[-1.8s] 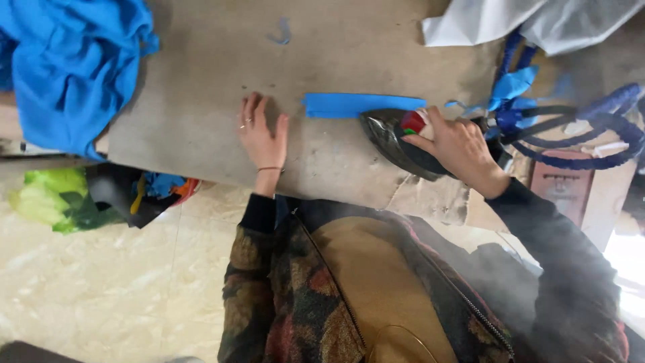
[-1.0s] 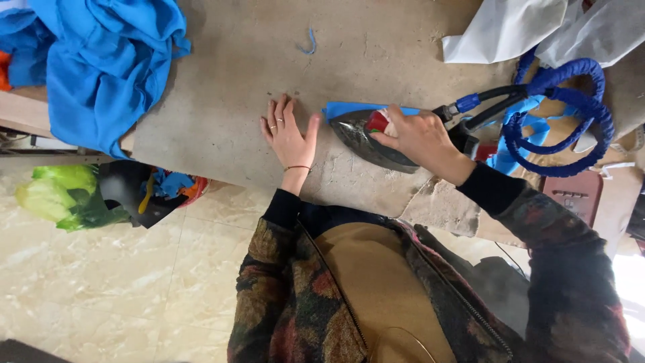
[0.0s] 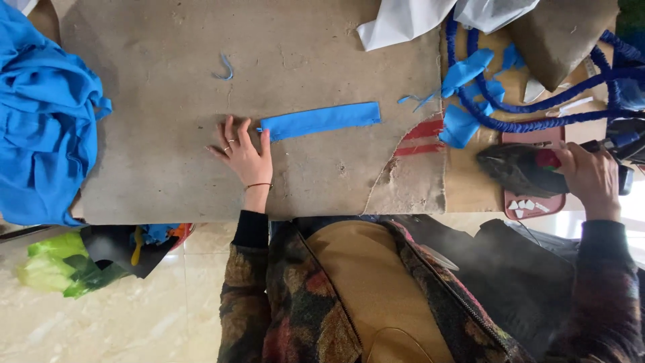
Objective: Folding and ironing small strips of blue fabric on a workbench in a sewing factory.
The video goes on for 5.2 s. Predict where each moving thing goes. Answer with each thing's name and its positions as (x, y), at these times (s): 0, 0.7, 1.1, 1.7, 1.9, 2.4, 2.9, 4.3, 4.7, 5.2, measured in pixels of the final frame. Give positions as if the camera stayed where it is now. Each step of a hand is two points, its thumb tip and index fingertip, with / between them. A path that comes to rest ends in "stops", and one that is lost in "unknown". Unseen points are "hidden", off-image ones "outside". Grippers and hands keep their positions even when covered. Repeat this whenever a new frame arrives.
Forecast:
blue fabric strip: (321, 120) (329, 119) (319, 129) (300, 130) (304, 129) (279, 54) (256, 71) (264, 100) (264, 112) (264, 112)
left hand: (264, 128)/(249, 122) (285, 131)/(270, 119) (289, 138)/(283, 130) (294, 126)/(291, 125) (297, 124)/(295, 124) (293, 122)/(294, 124) (225, 115)/(203, 106) (329, 163)/(319, 130) (328, 159)/(317, 130) (320, 154)/(313, 137)
right hand: (565, 149)/(561, 150) (432, 125)/(434, 109) (296, 133)/(284, 114) (296, 124)/(293, 113) (302, 121)/(298, 110) outside (320, 34)/(326, 8) (395, 147)/(396, 136) (391, 104)/(390, 91) outside

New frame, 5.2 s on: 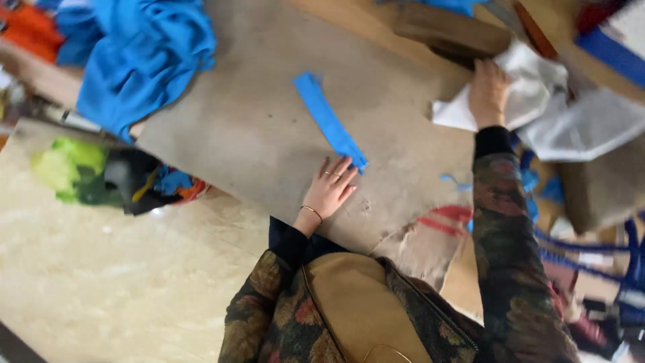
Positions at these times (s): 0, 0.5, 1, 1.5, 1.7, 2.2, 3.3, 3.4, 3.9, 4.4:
blue fabric strip: (328, 121) (328, 121) (328, 121) (328, 121) (328, 121) (335, 129) stops
large black tailor's scissors: hidden (446, 74) (537, 107) (477, 198) (455, 185) (415, 208) (397, 223) (396, 221) (396, 220) (391, 208)
white cloth piece: (516, 89) (516, 89) (479, 101) (471, 110) stops
left hand: (356, 185)/(357, 168) (357, 175)/(356, 168) (346, 164)/(343, 152) (338, 128)/(329, 112) (363, 191)/(365, 180) (362, 179)/(365, 175) (361, 183)/(364, 182) stops
right hand: (476, 80)/(477, 59) (464, 80)/(467, 69) (596, 114)/(580, 106) (464, 182)/(446, 182) (454, 190)/(431, 181) (423, 246)/(408, 232) (410, 243)/(394, 237) (406, 240)/(396, 227) (401, 235)/(395, 219) (395, 223)/(388, 205)

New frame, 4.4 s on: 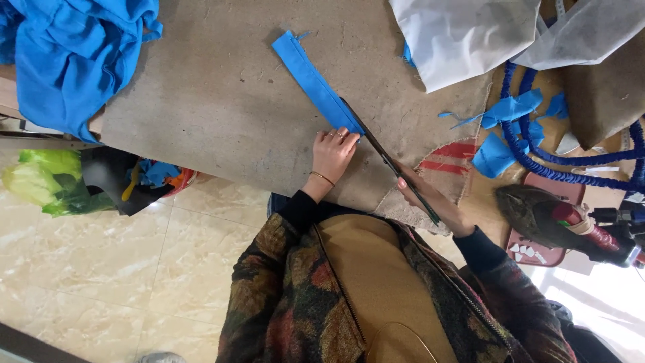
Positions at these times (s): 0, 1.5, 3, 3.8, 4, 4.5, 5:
blue fabric strip: (315, 87) (313, 87) (318, 91) (320, 89) (303, 82) (187, 12) (187, 12)
large black tailor's scissors: (388, 160) (373, 150) (348, 117) (405, 54) (430, 25) (428, 37) (422, 40)
left hand: (353, 140)/(356, 138) (355, 141)/(357, 140) (348, 149)/(348, 145) (334, 138)/(332, 132) (281, 93)/(278, 86) outside outside
right hand: (396, 177)/(385, 158) (376, 163)/(370, 148) (347, 126)/(345, 127) (396, 76)/(414, 55) (422, 65)/(445, 36) (419, 68)/(439, 36) (413, 73)/(433, 44)

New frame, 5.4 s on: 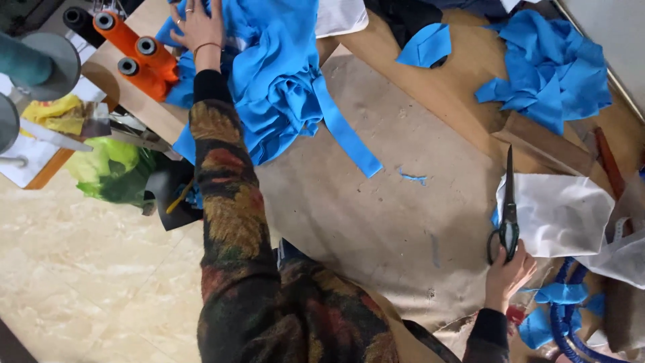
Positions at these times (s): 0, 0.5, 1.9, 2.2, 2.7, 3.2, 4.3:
blue fabric strip: hidden (352, 68) (434, 244) (442, 246) (448, 233) (443, 231) (441, 232)
large black tailor's scissors: (508, 214) (521, 199) stops
left hand: outside (349, 93)/(341, 74) (386, 222)/(399, 211) (406, 216)/(406, 211) (418, 202)/(425, 191) (417, 247)/(435, 227) (410, 247)/(414, 221)
right hand: (504, 245)/(522, 238) (510, 233)/(536, 225) (467, 276)/(471, 269) (485, 273)/(489, 270) (479, 254)/(495, 246) (440, 259)/(456, 241) (443, 272)/(468, 260)

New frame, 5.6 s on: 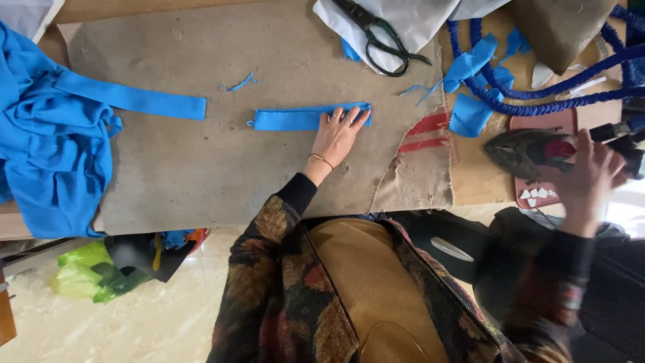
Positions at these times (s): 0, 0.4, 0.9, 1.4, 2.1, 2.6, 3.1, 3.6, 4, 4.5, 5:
steam iron with red handle: (544, 155) (520, 162) (419, 142) (399, 142) (399, 144) (376, 147) (350, 154) (333, 154) (324, 156) (323, 158) (319, 159)
left hand: (352, 125)/(367, 110) (354, 126)/(367, 111) (353, 133)/(362, 117) (318, 148)/(306, 125) (311, 156)/(304, 138) (301, 154)/(295, 135) (275, 159)/(271, 144) (267, 134)/(257, 131) (267, 137)/(260, 137) (262, 130)/(260, 132) (259, 131)/(256, 132)
right hand: (534, 163)/(577, 131) (521, 164)/(540, 130) (410, 130)/(430, 115) (393, 131)/(412, 115) (392, 131)/(412, 114) (365, 141)/(384, 121) (340, 146)/(359, 129) (325, 149)/(342, 130) (318, 152)/(335, 132) (317, 153)/(334, 133) (312, 152)/(329, 132)

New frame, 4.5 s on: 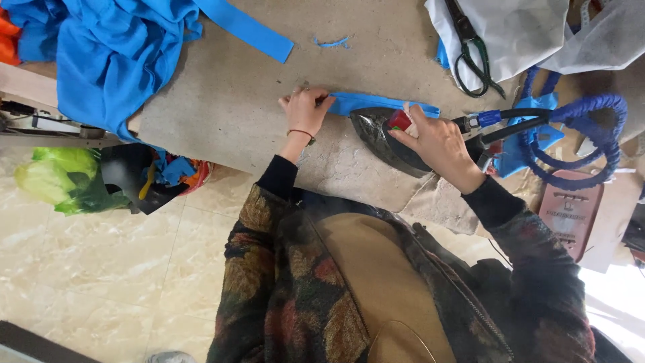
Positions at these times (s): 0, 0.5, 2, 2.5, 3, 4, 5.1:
steam iron with red handle: (403, 140) (401, 139) (364, 120) (393, 129) (450, 140) (579, 215) (545, 228)
left hand: (330, 97)/(327, 98) (326, 97)/(323, 97) (305, 90)/(303, 85) (306, 87)/(302, 86) (305, 86)/(300, 85) (328, 101)/(314, 97) (394, 149)/(403, 144)
right hand: (392, 135)/(415, 122) (389, 132)/(412, 119) (348, 115)/(367, 98) (382, 127)/(397, 107) (446, 134)/(466, 120) (598, 196)/(609, 203) (569, 223)/(573, 227)

